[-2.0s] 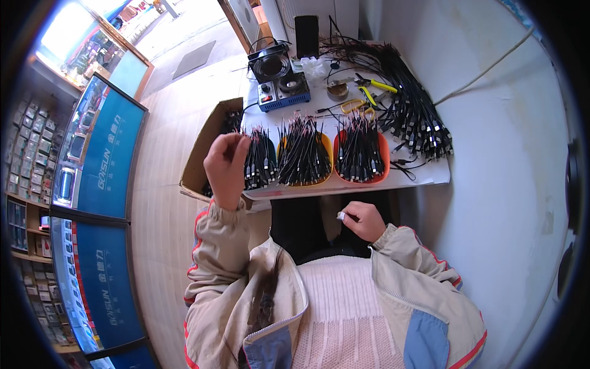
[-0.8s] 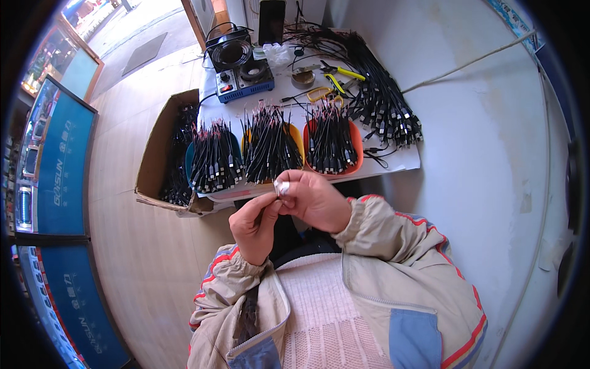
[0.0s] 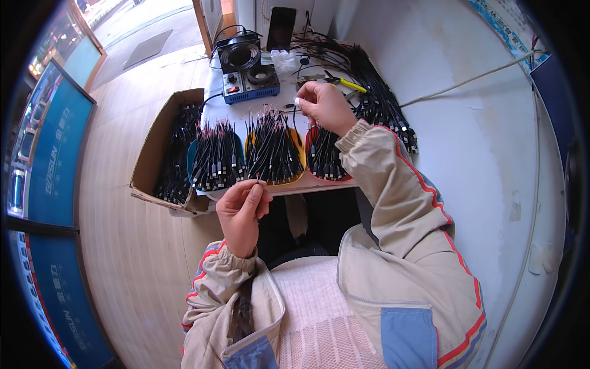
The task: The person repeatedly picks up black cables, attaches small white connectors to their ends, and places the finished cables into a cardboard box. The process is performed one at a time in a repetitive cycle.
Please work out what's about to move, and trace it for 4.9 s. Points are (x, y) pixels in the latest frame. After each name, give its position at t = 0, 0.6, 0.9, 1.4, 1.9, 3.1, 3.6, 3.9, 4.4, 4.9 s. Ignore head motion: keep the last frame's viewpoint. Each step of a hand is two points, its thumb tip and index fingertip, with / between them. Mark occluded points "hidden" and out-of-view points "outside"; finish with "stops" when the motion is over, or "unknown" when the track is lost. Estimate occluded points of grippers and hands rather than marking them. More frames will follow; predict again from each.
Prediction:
bunch of black cables: (261, 187) (299, 201) (306, 196) (319, 192) (343, 181) (305, 182) (344, 185) (345, 176) stops
left hand: (257, 187)/(263, 183) (298, 187)/(304, 180) (301, 188)/(309, 179) (312, 186)/(319, 179) (337, 183)/(344, 181) (302, 181)/(309, 179) (340, 168)/(350, 166) (341, 170)/(348, 165) (343, 173)/(350, 172) (347, 180)/(350, 179)
right hand: (298, 103)/(300, 103) (310, 187)/(307, 180) (320, 183)/(316, 175) (333, 180)/(326, 171) (350, 171)/(341, 172) (353, 119)/(352, 119) (358, 161)/(349, 156) (357, 163)/(352, 156) (360, 165)/(353, 161) (357, 166)/(348, 166)

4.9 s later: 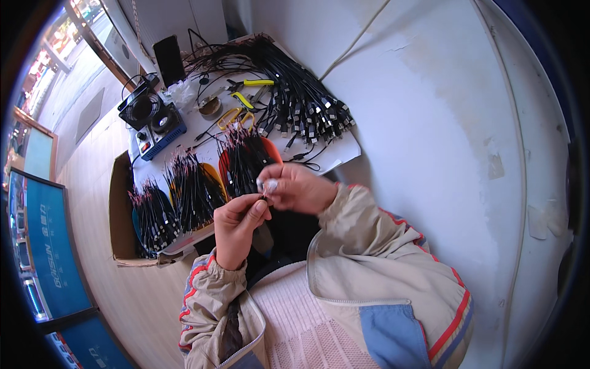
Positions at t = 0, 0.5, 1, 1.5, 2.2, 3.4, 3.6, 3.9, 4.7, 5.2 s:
bunch of black cables: (265, 200) (257, 197) (260, 179) (236, 214) (255, 227) (260, 228) (262, 225) (262, 226) (268, 235) (260, 227)
left hand: (261, 202)/(267, 198) (253, 202)/(261, 200) (255, 141)/(265, 143) (229, 212)/(237, 204) (242, 218)/(251, 221) (252, 224)/(262, 215) (256, 223)/(265, 214) (258, 225)/(269, 217) (266, 237)/(273, 228) (260, 229)/(269, 226)
right hand: (270, 182)/(263, 183) (315, 97)/(320, 93) (271, 239)/(272, 231) (264, 185)/(256, 174) (277, 213)/(262, 201) (276, 214)/(266, 207) (277, 214)/(270, 203) (273, 213)/(264, 212) (268, 220)/(255, 215) (262, 216)/(256, 196)

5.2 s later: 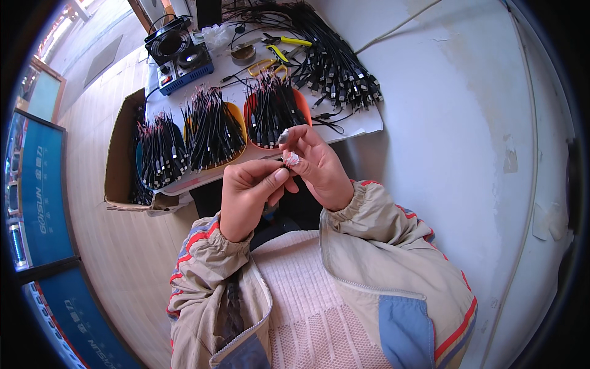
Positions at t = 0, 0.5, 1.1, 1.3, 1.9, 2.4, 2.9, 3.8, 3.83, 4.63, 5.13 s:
bunch of black cables: (285, 169) (280, 180) (266, 188) (270, 195) (274, 196) (276, 198) (273, 201) (269, 246) (270, 247) (278, 216) (275, 217)
left hand: (285, 170)/(294, 170) (276, 179)/(285, 183) (260, 191)/(267, 198) (266, 196)/(274, 202) (269, 203)/(270, 198) (272, 207)/(274, 199) (268, 209)/(268, 200) (252, 213)/(263, 216) (253, 213)/(265, 216) (269, 214)/(271, 212) (271, 220)/(270, 214)
right hand: (290, 157)/(286, 137) (280, 169)/(294, 170) (284, 189)/(273, 171) (287, 191)/(282, 181) (292, 196)/(292, 185) (294, 200)/(290, 193) (286, 198)/(279, 192) (290, 216)/(288, 201) (289, 216)/(287, 203) (286, 209)/(284, 211) (286, 216)/(282, 216)

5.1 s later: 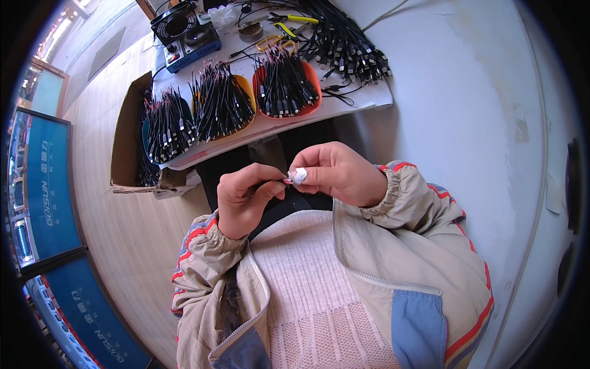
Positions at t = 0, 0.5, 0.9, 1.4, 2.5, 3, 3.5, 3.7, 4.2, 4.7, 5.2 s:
bunch of black cables: (286, 182) (287, 215) (288, 183) (260, 112) (251, 29) (253, 30) (245, 25) (223, 25) (187, 38) (193, 38) (145, 75)
left hand: (281, 186)/(280, 180) (282, 190)/(291, 190) (281, 188)/(288, 179) (255, 109)/(260, 97) (248, 30)/(251, 29) (249, 30)/(251, 30) (242, 26)/(241, 24) (221, 26)/(221, 24) (183, 42)/(186, 41) (186, 44)/(189, 44) (140, 45)/(142, 39)
right hand: (297, 179)/(292, 180) (302, 184)/(300, 179) (303, 181)/(301, 171) (302, 135)/(292, 127) (291, 167)/(282, 168) (290, 166)/(281, 167) (292, 171)/(284, 170) (291, 177)/(285, 176) (276, 184)/(272, 184) (277, 182)/(274, 182) (276, 188)/(274, 185)

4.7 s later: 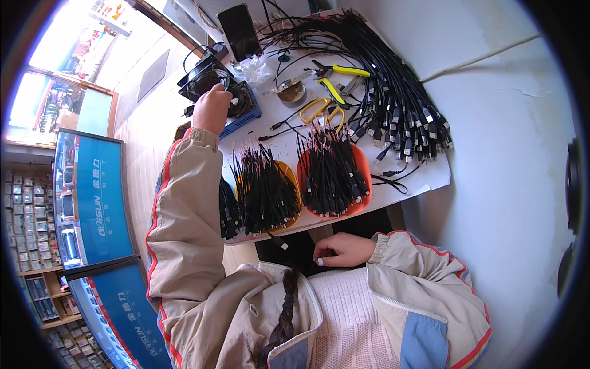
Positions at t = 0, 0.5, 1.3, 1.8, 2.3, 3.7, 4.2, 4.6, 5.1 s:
bunch of black cables: (230, 97) (179, 173) (96, 259) (112, 227) hidden hidden hidden hidden hidden
bunch of black cables: hidden hidden hidden hidden hidden (232, 259) (276, 273) (280, 275) (285, 284)
left hand: (223, 104)/(227, 104) (164, 142)/(164, 132) (71, 275)/(70, 268) (89, 226)/(89, 222) (174, 173)/(170, 170) (221, 246)/(228, 240) (272, 259)/(281, 254) (279, 266)/(287, 260) (279, 277)/(287, 273)
right hand: (321, 263)/(320, 259) (320, 268)/(319, 261) (292, 248)/(296, 249) (294, 248)/(296, 249) (297, 243)/(298, 243) (271, 198)/(273, 200) (283, 256)/(283, 248) (296, 261)/(294, 252) (294, 269)/(288, 260)

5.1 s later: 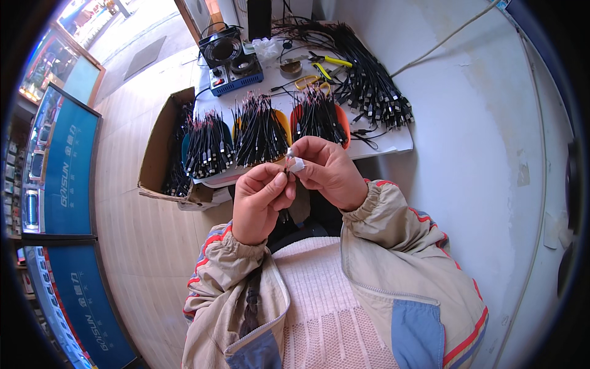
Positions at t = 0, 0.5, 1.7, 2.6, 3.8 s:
bunch of black cables: (285, 184) (297, 179) (306, 166) (320, 162) (319, 156)
left hand: (281, 176)/(289, 172) (293, 184)/(300, 174) (300, 140)/(308, 134) (315, 157)/(325, 157) (316, 154)/(325, 159)
right hand: (299, 161)/(291, 158) (300, 165)/(291, 160) (312, 166)/(316, 163) (330, 150)/(327, 147) (377, 80)/(380, 85)

